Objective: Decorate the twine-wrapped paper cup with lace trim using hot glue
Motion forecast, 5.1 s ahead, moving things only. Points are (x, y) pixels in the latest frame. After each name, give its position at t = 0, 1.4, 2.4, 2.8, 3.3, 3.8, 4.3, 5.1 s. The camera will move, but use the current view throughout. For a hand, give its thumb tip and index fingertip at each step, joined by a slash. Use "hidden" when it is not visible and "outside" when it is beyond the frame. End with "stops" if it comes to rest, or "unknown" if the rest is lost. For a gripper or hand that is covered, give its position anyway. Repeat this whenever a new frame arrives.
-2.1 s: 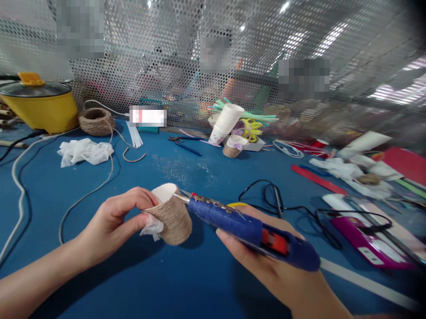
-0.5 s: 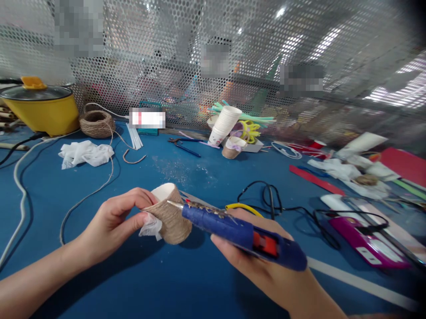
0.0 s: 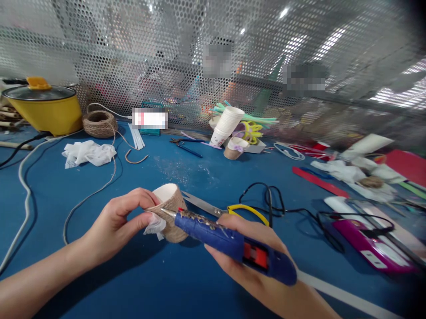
twine-wrapped paper cup: (170, 213) (175, 216) (169, 209) (168, 210) (161, 202) (168, 211) (174, 224) (175, 230)
blue hot glue gun: (232, 244) (250, 233) (224, 170) (210, 177) stops
white lace strip: (155, 226) (153, 227) (148, 222) (150, 218) (149, 215) (164, 210) (167, 222) (166, 228)
left hand: (156, 213)/(156, 222) (155, 218)/(158, 227) (147, 211)/(146, 217) (150, 207)/(148, 211) (155, 207)/(150, 213) (156, 211)/(154, 214) (156, 230)/(157, 233) (161, 240)/(161, 239)
right hand: (211, 248)/(213, 239) (221, 230)/(222, 232) (216, 173)/(219, 182) (213, 173)/(218, 178) (158, 212)/(153, 216) (181, 211)/(178, 217) (190, 214)/(187, 224) (188, 221)/(184, 230)

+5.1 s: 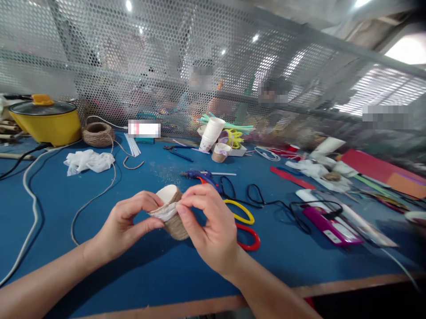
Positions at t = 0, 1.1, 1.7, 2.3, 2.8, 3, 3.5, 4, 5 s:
twine-wrapped paper cup: (173, 214) (174, 212) (175, 213) (177, 219) (169, 222) (168, 220) (167, 220) (168, 218) (166, 214)
white lace strip: (166, 213) (169, 212) (170, 214) (169, 217) (168, 207) (167, 207) (166, 206) (167, 204) (163, 212)
left hand: (163, 224)/(162, 223) (163, 224)/(164, 226) (163, 224)/(162, 225) (164, 227)/(163, 229) (157, 208)/(155, 198) (154, 203)/(152, 200) (150, 197)/(146, 195) (153, 197)/(149, 201) (160, 210)/(154, 214)
right hand: (183, 205)/(180, 210) (181, 201)/(184, 206) (181, 201)/(186, 208) (180, 205)/(175, 193) (180, 202)/(181, 204) (180, 201)/(181, 203) (180, 201)/(181, 202) (182, 200)/(184, 202) (177, 204)/(178, 206)

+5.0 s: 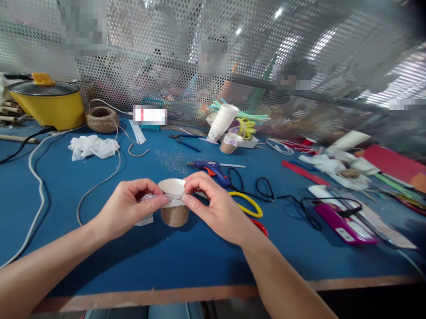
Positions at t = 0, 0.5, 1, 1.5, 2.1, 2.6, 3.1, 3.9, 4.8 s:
twine-wrapped paper cup: (174, 204) (173, 203) (174, 203) (175, 200) (173, 200) (172, 201) (172, 203) (172, 212) (173, 216)

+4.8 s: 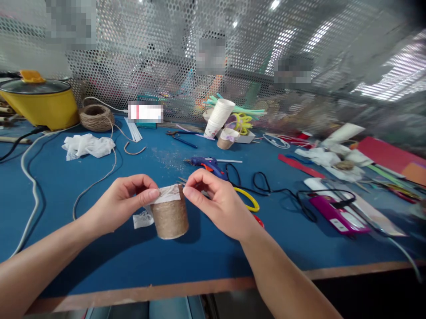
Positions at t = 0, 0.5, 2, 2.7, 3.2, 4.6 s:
twine-wrapped paper cup: (170, 213) (169, 206) (171, 224) (168, 225) (167, 222) (171, 227)
white lace strip: (165, 195) (166, 193) (169, 206) stops
left hand: (161, 192)/(154, 199) (159, 192)/(155, 197) (167, 202)/(159, 207) (165, 203)/(159, 208) (162, 201)/(159, 207) (166, 205)/(164, 210)
right hand: (183, 188)/(186, 193) (177, 196)/(184, 204) (182, 191)/(186, 202) (177, 200)/(180, 206) (176, 199)/(181, 206) (173, 197)/(175, 207)

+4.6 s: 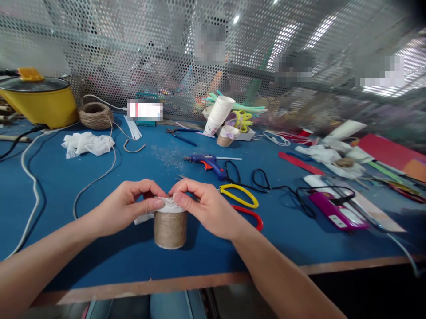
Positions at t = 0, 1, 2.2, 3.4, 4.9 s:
twine-wrapped paper cup: (170, 223) (167, 223) (167, 209) (164, 195) (170, 214)
white lace strip: (168, 206) (168, 206) (169, 201) (151, 197) (166, 197)
left hand: (166, 202)/(163, 207) (165, 202)/(162, 204) (161, 196)/(159, 194) (164, 202)/(159, 182) (169, 210)/(153, 207)
right hand: (172, 194)/(174, 204) (172, 189)/(169, 196) (179, 183)/(173, 188) (168, 190)/(165, 185) (180, 186)/(166, 184)

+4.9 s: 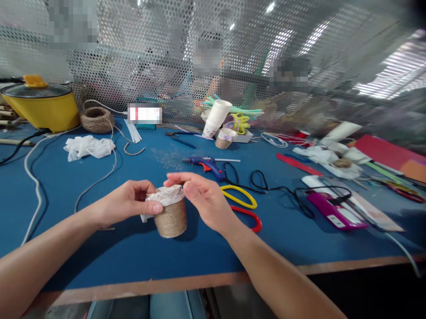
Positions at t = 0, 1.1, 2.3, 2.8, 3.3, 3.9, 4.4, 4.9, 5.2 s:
twine-wrapped paper cup: (169, 213) (174, 211) (172, 221) (170, 232) (167, 236) (169, 233) (168, 226) (170, 210) (167, 205)
white lace strip: (165, 196) (167, 197) (167, 203) (167, 205) (166, 208) (166, 217) (161, 215) (164, 197) (163, 190)
left hand: (168, 209)/(153, 206) (162, 202)/(151, 207) (158, 210)/(154, 210) (151, 209)/(151, 210) (150, 207)/(149, 208) (159, 216)/(154, 219) (160, 214)/(155, 216) (164, 195)/(155, 195) (165, 196)/(154, 196)
right hand: (178, 185)/(165, 184) (178, 187)/(183, 198) (189, 180)/(172, 193) (192, 187)/(176, 199) (189, 209)/(184, 210) (182, 208)/(175, 215) (163, 216)/(170, 220) (174, 194)/(179, 202) (168, 190)/(173, 198)

